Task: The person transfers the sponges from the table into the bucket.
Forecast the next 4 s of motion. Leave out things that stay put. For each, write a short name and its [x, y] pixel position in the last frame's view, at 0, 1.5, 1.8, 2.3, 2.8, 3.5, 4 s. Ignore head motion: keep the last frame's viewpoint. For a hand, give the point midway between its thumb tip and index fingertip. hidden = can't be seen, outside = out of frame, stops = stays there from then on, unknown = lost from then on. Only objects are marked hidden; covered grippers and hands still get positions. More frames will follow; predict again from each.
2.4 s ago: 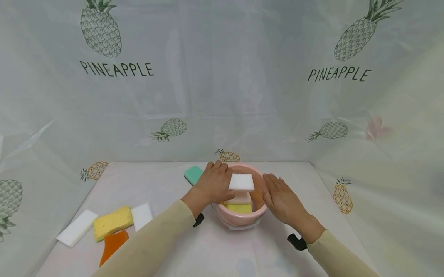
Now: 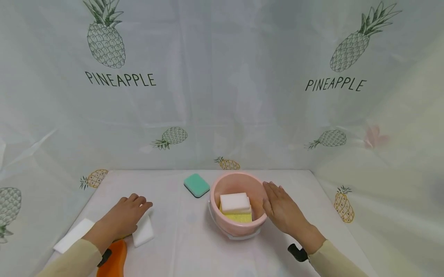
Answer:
white rectangular sponge: [143, 230] [164, 204] [166, 195] [167, 186] [181, 177] [221, 178] [233, 183]
left hand: [142, 218] [152, 207] [153, 200] [155, 192] [170, 184] [214, 184] [223, 188]

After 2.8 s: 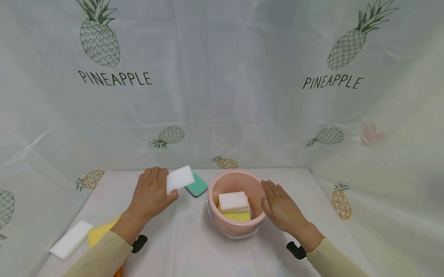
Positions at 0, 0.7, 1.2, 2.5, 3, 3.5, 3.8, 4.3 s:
white rectangular sponge: [178, 178] [220, 179] [232, 183] [236, 188] [232, 194] stops
left hand: [167, 185] [212, 184] [222, 188] [229, 190] [229, 193] [229, 197] stops

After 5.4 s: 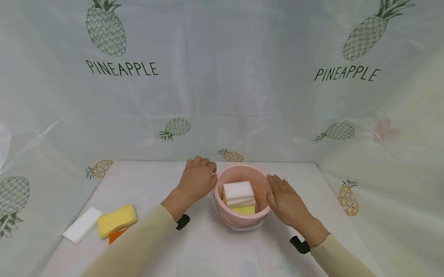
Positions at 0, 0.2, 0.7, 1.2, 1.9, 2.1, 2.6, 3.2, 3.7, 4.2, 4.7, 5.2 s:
white rectangular sponge: [83, 225] [83, 225] [83, 225] [83, 225] [81, 224] [83, 219] [96, 204] [148, 178] [200, 173] [232, 173] [242, 177] [244, 180]
left hand: [214, 175] [189, 175] [117, 191] [77, 229] [74, 238] [74, 230] [83, 214] [137, 185] [192, 177] [223, 178] [236, 180] [238, 184]

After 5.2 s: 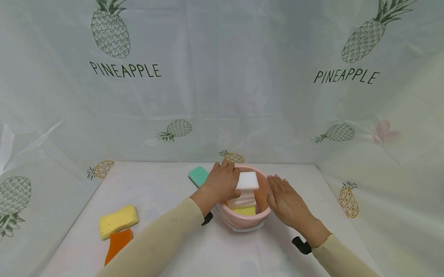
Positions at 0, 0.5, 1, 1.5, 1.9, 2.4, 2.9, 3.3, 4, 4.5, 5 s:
yellow sponge: [118, 222] [118, 222] [118, 222] [118, 222] [118, 222] [118, 222] [116, 222] [116, 221] [127, 198] [184, 173] [234, 175]
left hand: [239, 185] [239, 185] [237, 182] [197, 181] [149, 190] [112, 216] [109, 225] [107, 228] [116, 205] [176, 178] [227, 176]

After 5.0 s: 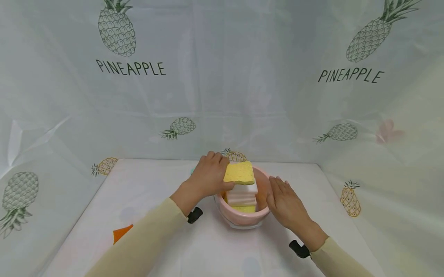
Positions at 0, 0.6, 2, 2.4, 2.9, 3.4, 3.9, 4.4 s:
yellow sponge: [237, 173] [245, 178] [248, 193] [251, 199] [250, 206] stops
left hand: [231, 174] [240, 179] [245, 195] [246, 202] [245, 201] [224, 188] [175, 189] [142, 216]

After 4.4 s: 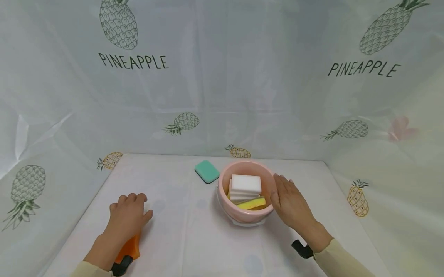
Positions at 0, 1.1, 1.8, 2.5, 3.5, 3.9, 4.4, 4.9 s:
orange wavy sponge: [130, 246] [137, 232] [130, 229] [124, 226] stops
teal scouring sponge: [207, 172] [207, 172] [207, 172] [210, 173] [204, 160] [210, 154] [241, 168] [248, 178]
left hand: [146, 211] [140, 212] [193, 170] [206, 169] [197, 164] [202, 159] [236, 168] [245, 177]

